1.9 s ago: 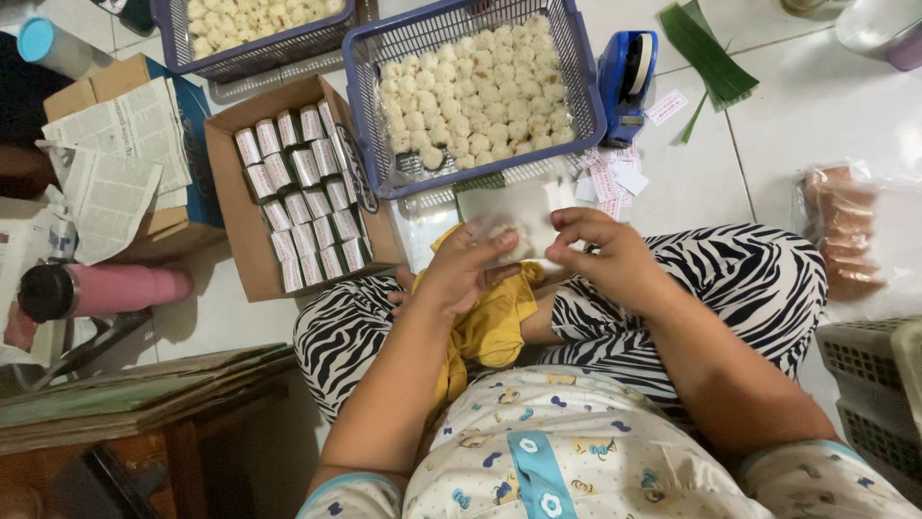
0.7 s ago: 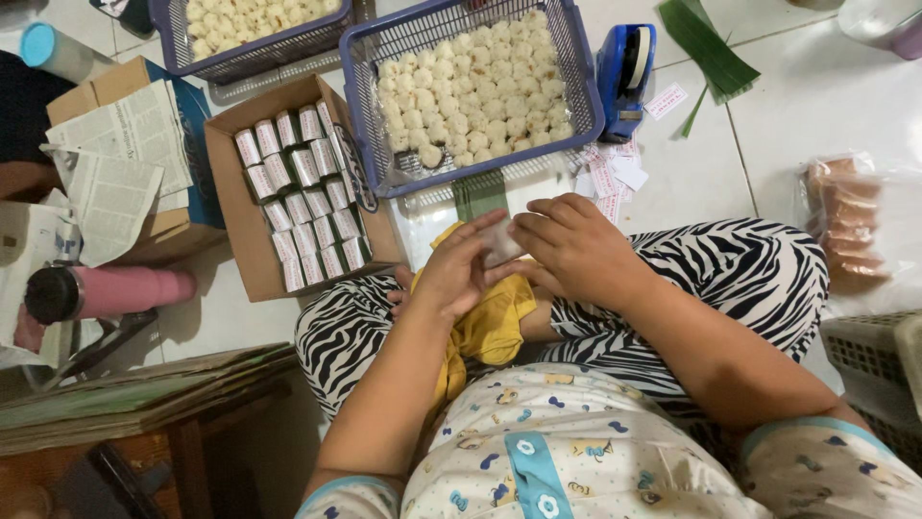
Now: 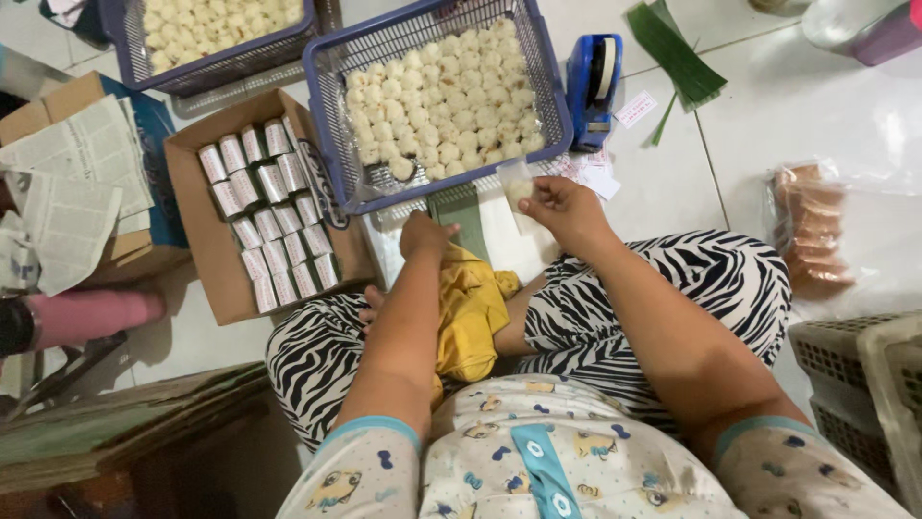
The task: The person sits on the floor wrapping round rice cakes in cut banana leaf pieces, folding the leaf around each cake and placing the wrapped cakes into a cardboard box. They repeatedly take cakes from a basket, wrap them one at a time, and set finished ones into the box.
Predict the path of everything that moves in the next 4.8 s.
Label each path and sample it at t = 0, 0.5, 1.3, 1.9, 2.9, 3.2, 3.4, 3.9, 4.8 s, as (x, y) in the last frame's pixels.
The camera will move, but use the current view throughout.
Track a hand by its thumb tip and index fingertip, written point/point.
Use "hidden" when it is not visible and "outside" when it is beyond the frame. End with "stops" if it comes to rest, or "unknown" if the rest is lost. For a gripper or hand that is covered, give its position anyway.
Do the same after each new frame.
rice cake in clear plastic: (519, 193) (508, 197) (503, 198) (499, 210) (477, 218) (476, 235) (474, 246) (478, 264) hidden
green banana leaf wrapper: (460, 219) (462, 217) (459, 224) (446, 245) (493, 258) (476, 300) (452, 315) (446, 320) (472, 298)
left hand: (461, 225)/(428, 221) (453, 220)/(434, 226) (445, 220)/(440, 227) (446, 236)/(442, 232) (483, 226)/(483, 213) (471, 234)/(480, 227) (464, 233)/(476, 231) (474, 246)/(485, 240) (506, 284)/(513, 258)
right hand: (523, 204)/(532, 185) (512, 210)/(522, 190) (507, 210)/(518, 190) (505, 216)/(510, 200) (500, 228)/(498, 200) (522, 265)/(470, 248) (513, 290)/(458, 272) (507, 291)/(459, 290) (494, 262)/(515, 206)

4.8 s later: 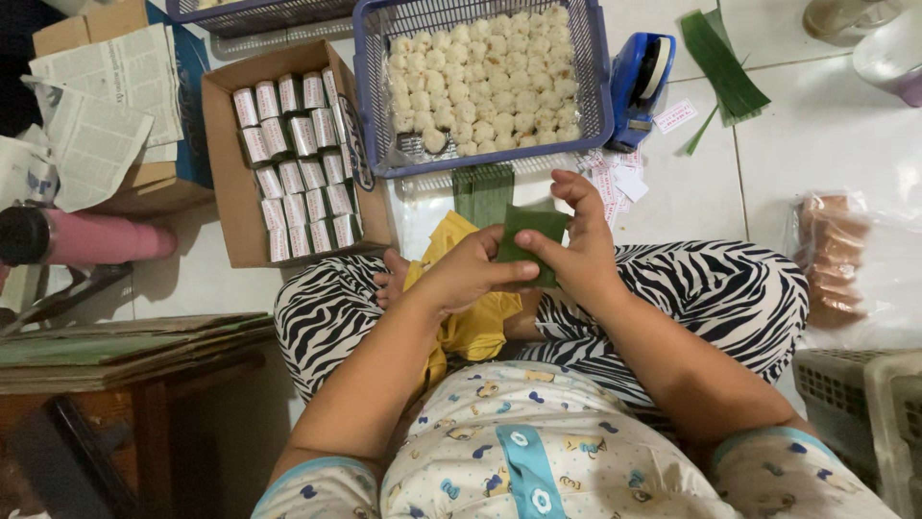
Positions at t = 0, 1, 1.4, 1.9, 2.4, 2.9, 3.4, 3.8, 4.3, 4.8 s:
green banana leaf wrapper: (530, 242) (517, 241) (503, 219) (520, 212) (515, 206) (514, 212) (511, 210) (508, 210) (503, 210) (501, 218)
left hand: (530, 263)/(539, 239) (508, 236)/(517, 217) (479, 218)/(494, 198) (450, 209)/(440, 207) (431, 192)/(400, 198) (433, 186)/(409, 187) (419, 202)/(409, 182) (525, 244)/(487, 192) (499, 214)/(491, 193) (500, 223)/(495, 202)
right hand: (523, 239)/(551, 186) (540, 239)/(528, 215) (518, 255)/(506, 225) (532, 214)/(526, 201) (526, 208)/(521, 193) (524, 215)/(521, 201) (522, 210)/(519, 199) (519, 212)/(509, 204) (519, 215)/(510, 204) (516, 219)/(503, 211)

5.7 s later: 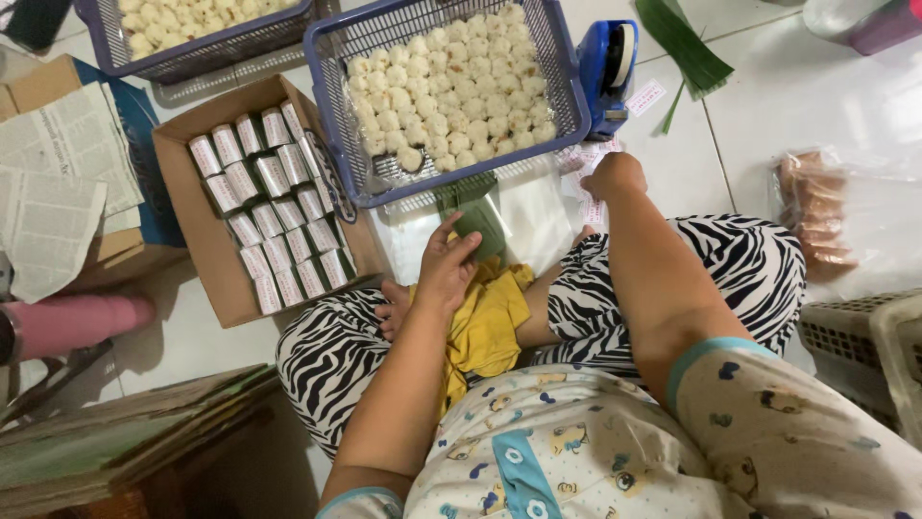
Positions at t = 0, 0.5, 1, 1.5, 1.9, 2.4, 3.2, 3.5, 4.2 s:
green banana leaf wrapper: (480, 231) (481, 229) (487, 232) (486, 235) (487, 235) (485, 237) (497, 240) (499, 241) (482, 241)
white label with red print: hidden (595, 179) (512, 219) (498, 228) (492, 231) (487, 233) (496, 243) (502, 250) hidden
left hand: (473, 238)/(461, 214) (477, 236)/(463, 210) (485, 238)/(471, 211) (488, 240)/(469, 210) (487, 238)/(466, 209) (487, 239)/(463, 210) (496, 240)/(491, 225) (494, 240)/(492, 224) (471, 229)/(475, 223)
right hand: (582, 185)/(601, 183) (580, 187)/(600, 170) (528, 220)/(529, 218) (509, 233)/(516, 230) (506, 234)/(512, 229) (503, 232)/(509, 218) (518, 236)/(518, 185) (512, 238)/(506, 224) (506, 264)/(492, 243)

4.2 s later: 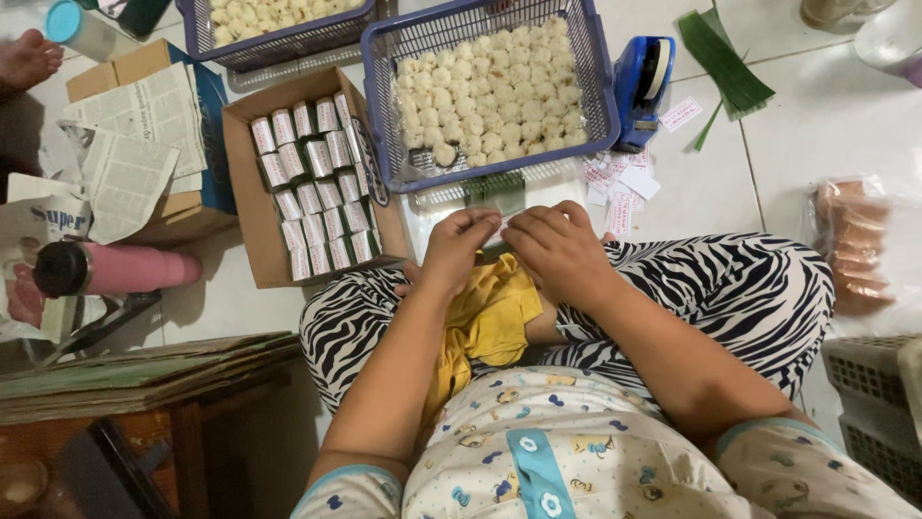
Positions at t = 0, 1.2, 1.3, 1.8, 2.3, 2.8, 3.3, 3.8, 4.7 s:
green banana leaf wrapper: (500, 231) (503, 232) (505, 232) (500, 234) (510, 226) (523, 230) (518, 219) (517, 234) (501, 251)
left hand: (492, 221)/(497, 217) (507, 239)/(491, 213) (508, 237)/(491, 209) (497, 241)/(483, 212) (508, 234)/(491, 201) (523, 241)/(509, 213) (507, 247)/(500, 224) (507, 254)/(501, 231) (499, 279)/(498, 228)
right hand: (519, 252)/(506, 230) (632, 122)/(663, 103) (649, 124)/(669, 123) (650, 111)/(647, 107) (642, 144)/(631, 136) (537, 226)/(544, 176) (546, 229)/(546, 197) (529, 238)/(556, 194) (518, 268)/(510, 215)

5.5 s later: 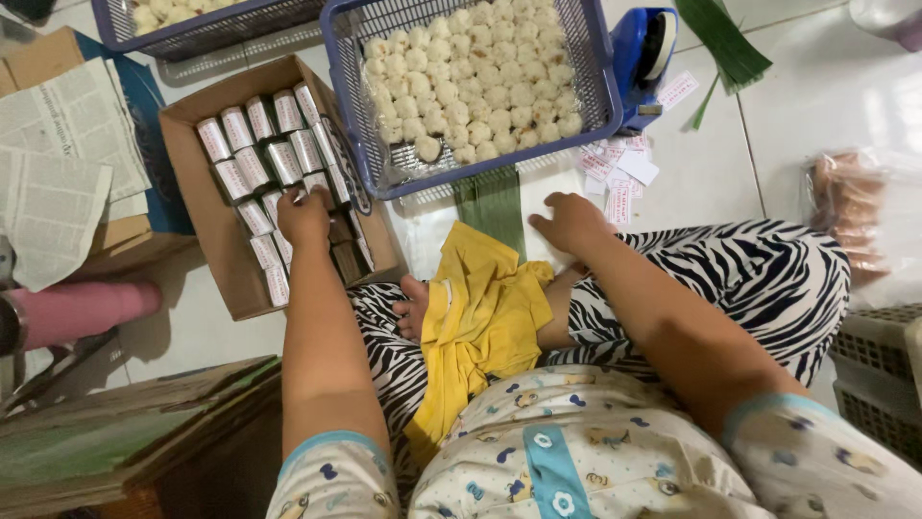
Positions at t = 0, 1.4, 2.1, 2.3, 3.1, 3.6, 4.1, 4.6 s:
clear plastic sheet: (547, 209) (543, 141) (400, 103) (422, 46) (480, 124) (473, 197) (529, 245) (517, 228)
round white rice cake: (428, 147) (428, 147) (428, 147) (428, 147) (458, 178) (481, 201) (504, 214) (510, 236)
left hand: (318, 179)/(296, 185) (478, 217)/(473, 210) (490, 214)/(490, 210) (492, 213)/(491, 210) (490, 220)/(486, 218) (476, 216)/(463, 192) (466, 213)/(489, 195) (477, 218)/(510, 207)
right hand: (528, 220)/(548, 205) (559, 124)/(553, 134) (418, 94)/(398, 77) (417, 104)/(387, 85) (429, 158)/(429, 144) (494, 204)/(455, 176) (518, 223)/(511, 145) (514, 248)/(515, 221)

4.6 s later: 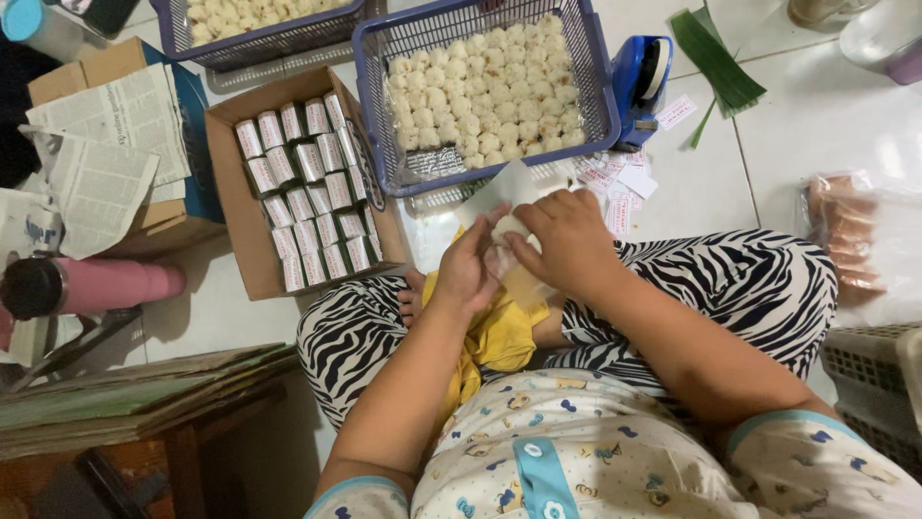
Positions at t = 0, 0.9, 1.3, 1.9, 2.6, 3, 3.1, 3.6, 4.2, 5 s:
clear plastic sheet: (516, 223) (485, 215) (509, 235) (523, 252) (506, 248) (558, 190) (561, 190) (548, 196) (528, 204) (523, 210)
round white rice cake: (509, 231) (486, 226) (519, 246) (526, 255) (506, 253) (553, 187) (559, 190) (544, 196) (526, 208) (521, 210)
green banana leaf wrapper: (493, 203) (493, 203) (493, 203) (493, 203) (493, 203) (493, 203) (493, 203) (504, 210) (523, 205) (537, 223)
left hand: (480, 215)/(511, 207) (451, 199)/(489, 197) (509, 249)/(524, 221) (521, 248)/(527, 236) (499, 234)/(511, 224) (509, 209)/(472, 201) (503, 215)/(464, 204) (501, 214)/(473, 220) (503, 202)/(505, 194) (525, 213)/(527, 207)
right hand: (510, 239)/(513, 213) (529, 278)/(521, 261) (519, 218)/(520, 208) (527, 226)/(523, 215) (535, 262)/(528, 235) (563, 194)/(560, 181) (568, 196)/(567, 183) (557, 201)/(557, 185) (545, 212)/(536, 195) (544, 219)/(544, 196)

